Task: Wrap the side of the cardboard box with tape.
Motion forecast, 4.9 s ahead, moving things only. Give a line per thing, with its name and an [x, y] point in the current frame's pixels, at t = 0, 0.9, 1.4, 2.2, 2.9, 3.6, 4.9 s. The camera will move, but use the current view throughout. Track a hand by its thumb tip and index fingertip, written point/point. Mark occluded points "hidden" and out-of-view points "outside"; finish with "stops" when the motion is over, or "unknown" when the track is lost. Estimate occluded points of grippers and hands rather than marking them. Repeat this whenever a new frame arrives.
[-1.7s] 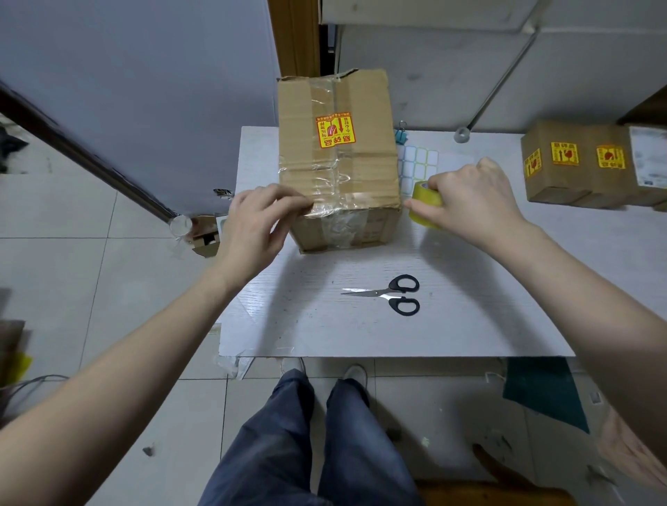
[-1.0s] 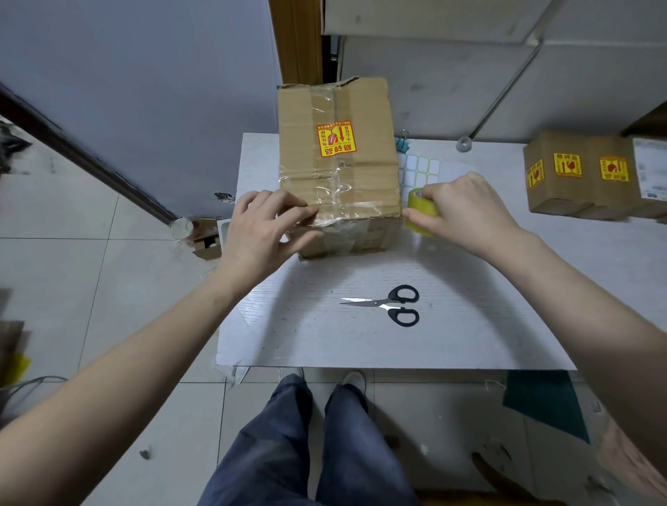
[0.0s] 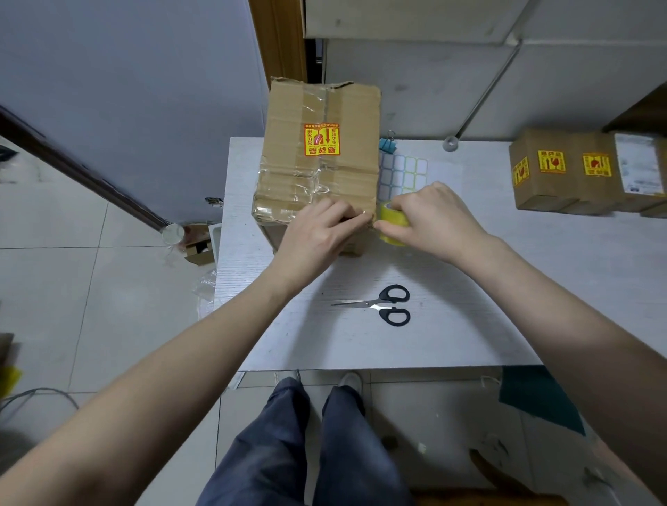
large cardboard box with fragile sticker: [319, 164] [311, 168] [308, 167] [297, 160] [312, 175] stops
yellowish roll of clear tape: [394, 224] [382, 234] [381, 229] [374, 217] [355, 259] [405, 194] [397, 192]
left hand: [349, 225]/[365, 214] [344, 227]/[333, 225] [297, 219]/[302, 204] [239, 209]/[256, 196] [319, 213]/[327, 182] [317, 212]/[329, 183] [336, 234]/[336, 208]
right hand: [370, 216]/[392, 209] [362, 237]/[366, 210] [364, 235]/[369, 214] [356, 223]/[359, 200] [330, 282]/[347, 267] [362, 212]/[386, 205] [359, 210]/[388, 206]

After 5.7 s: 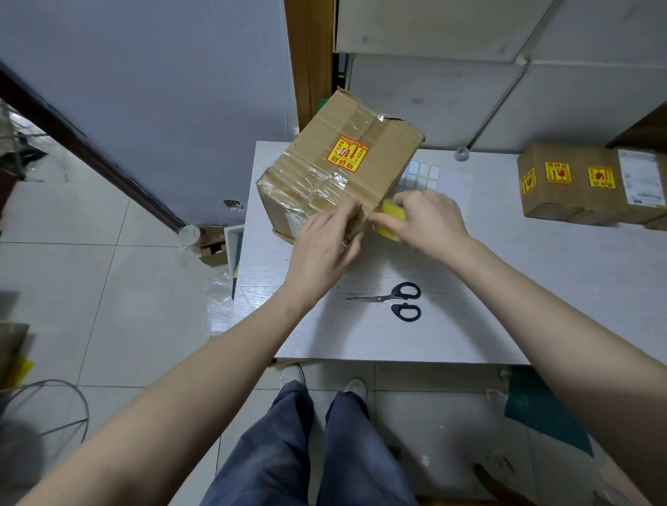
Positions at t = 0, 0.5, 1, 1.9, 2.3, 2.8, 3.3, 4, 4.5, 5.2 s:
large cardboard box with fragile sticker: [339, 171] [337, 169] [337, 169] [324, 173] [323, 169] [325, 169] [326, 169] [320, 166] stops
yellowish roll of clear tape: [393, 219] [412, 232] [437, 195] [437, 187] [431, 210] [437, 223] [453, 159] [449, 226] [463, 150] [437, 148]
left hand: [358, 233]/[355, 208] [362, 228]/[353, 195] [355, 225]/[353, 200] [305, 221]/[314, 199] [341, 220]/[319, 168] [326, 217]/[311, 168] [322, 219]/[311, 178] [305, 207]/[306, 170] [308, 207]/[307, 179] [306, 203]/[309, 176]
right hand: [369, 213]/[398, 218] [404, 255]/[429, 240] [405, 207]/[441, 201] [405, 186]/[456, 184] [406, 196]/[443, 219] [418, 234]/[428, 237] [415, 175]/[443, 180] [438, 229]/[461, 239] [431, 160]/[467, 160] [411, 155]/[447, 155]

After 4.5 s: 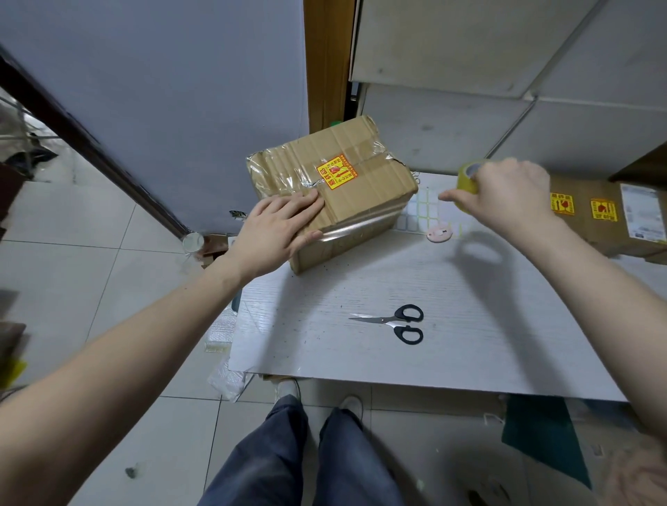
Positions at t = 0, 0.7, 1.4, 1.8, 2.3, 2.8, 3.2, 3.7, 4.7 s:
yellowish roll of clear tape: [472, 182] [446, 177] [439, 183] [441, 183] [440, 213] [440, 216] [439, 213] [437, 213] [439, 222]
left hand: [318, 228]/[318, 200] [316, 225]/[320, 198] [311, 226]/[334, 203] [324, 232]/[322, 202] [299, 237]/[319, 198] [309, 231]/[344, 206] [352, 221]/[355, 210] [371, 221]/[387, 202] [389, 230]/[382, 183]
right hand: [440, 189]/[475, 191] [420, 183]/[455, 184] [418, 183]/[455, 187] [419, 182]/[459, 185] [416, 210]/[451, 211] [418, 209]/[452, 213] [416, 209]/[450, 207] [412, 211]/[447, 210] [417, 217]/[431, 209]

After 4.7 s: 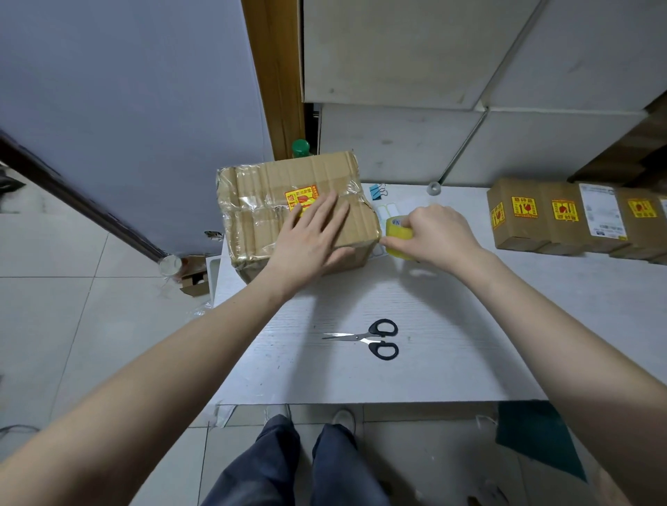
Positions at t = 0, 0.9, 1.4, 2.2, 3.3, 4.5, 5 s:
large cardboard box with fragile sticker: [299, 214] [303, 218] [304, 220] [273, 223] [271, 222] [315, 224] [314, 225]
yellowish roll of clear tape: [400, 237] [379, 285] [384, 288] [405, 269] [433, 216] [398, 262] [402, 267]
left hand: [351, 249]/[342, 201] [353, 296]/[371, 239] [368, 271]/[373, 243] [336, 280]/[313, 273] [333, 260]/[307, 209] [302, 284]/[324, 229] [313, 275]/[323, 229]
right hand: [378, 235]/[393, 225] [364, 292]/[384, 281] [373, 292]/[390, 283] [389, 291]/[398, 266] [404, 229]/[439, 239] [373, 257]/[405, 266] [387, 269]/[404, 274]

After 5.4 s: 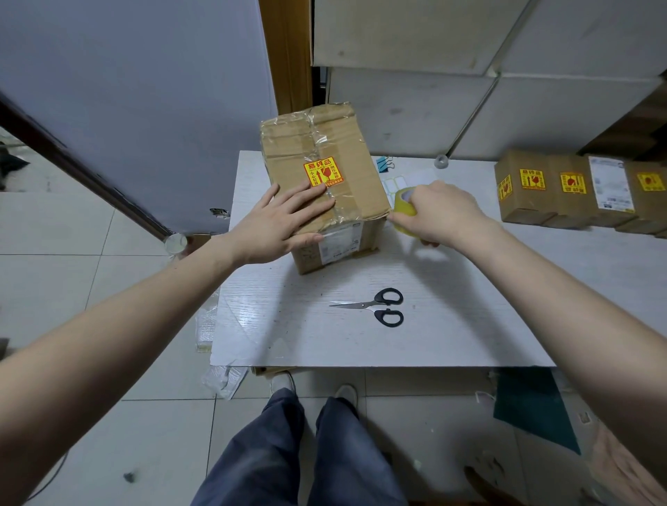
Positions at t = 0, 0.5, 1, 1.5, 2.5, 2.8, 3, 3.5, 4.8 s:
yellowish roll of clear tape: [406, 211] [423, 212] [422, 199] [414, 212] [407, 214] [405, 216] [404, 215] [405, 217] [430, 213]
left hand: [319, 234]/[332, 195] [324, 233]/[334, 196] [320, 228]/[332, 196] [300, 207]/[312, 183] [300, 219]/[291, 213] [307, 212]/[304, 211] [313, 214]/[307, 209] [343, 217]/[330, 191] [347, 208]/[380, 188]
right hand: [386, 213]/[413, 215] [412, 224]/[431, 225] [394, 199]/[436, 202] [379, 206]/[430, 214] [375, 207]/[425, 217] [374, 206]/[421, 218] [373, 206]/[420, 218] [374, 206]/[419, 215] [404, 207]/[443, 206]

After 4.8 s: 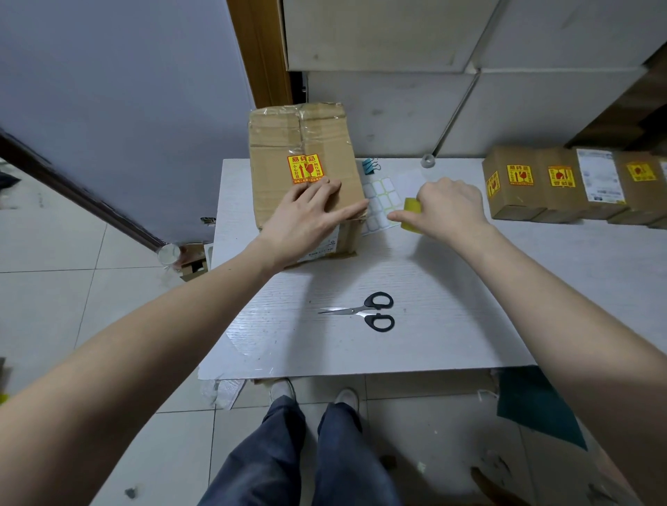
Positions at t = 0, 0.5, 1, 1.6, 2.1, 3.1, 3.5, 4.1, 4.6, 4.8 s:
large cardboard box with fragile sticker: [305, 182] [307, 181] [304, 181] [285, 192] [285, 193] [268, 193] [269, 192] [260, 202] stops
yellowish roll of clear tape: [414, 215] [411, 214] [407, 222] [388, 237] [384, 219] [398, 258] [397, 249] [364, 243] [390, 202] [374, 225]
left hand: [328, 214]/[361, 192] [359, 216]/[372, 190] [372, 214]/[357, 201] [336, 231]/[322, 175] [340, 234]/[323, 179] [301, 245]/[301, 188] [308, 245]/[303, 188] [293, 266]/[285, 194] [286, 258]/[283, 194] [260, 252]/[277, 194]
right hand: [387, 210]/[427, 207] [385, 208]/[425, 207] [379, 223]/[423, 225] [372, 241]/[413, 235] [363, 235]/[397, 229] [391, 259]/[408, 257] [388, 256]/[392, 259] [362, 255]/[367, 256] [360, 208]/[401, 203] [363, 226]/[389, 235]

